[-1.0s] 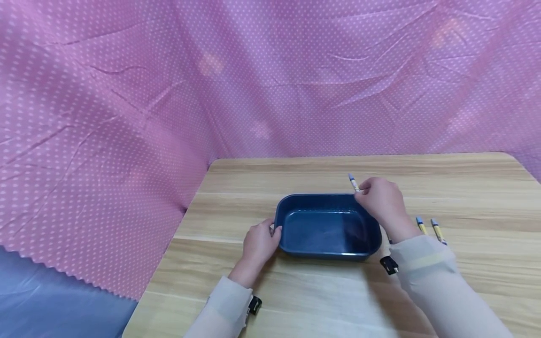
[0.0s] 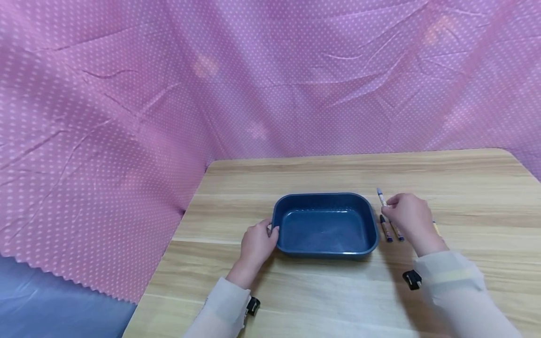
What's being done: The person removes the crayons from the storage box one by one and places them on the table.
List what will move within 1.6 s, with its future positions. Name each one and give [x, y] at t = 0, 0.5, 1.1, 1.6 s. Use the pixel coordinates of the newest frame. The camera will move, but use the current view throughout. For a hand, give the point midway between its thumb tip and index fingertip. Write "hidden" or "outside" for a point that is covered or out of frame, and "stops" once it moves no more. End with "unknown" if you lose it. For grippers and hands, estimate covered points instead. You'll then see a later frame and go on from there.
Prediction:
light purple crayon: [383, 200] [378, 216] [376, 222] [378, 224]
right hand: [382, 207] [377, 221] [376, 226] [377, 230]

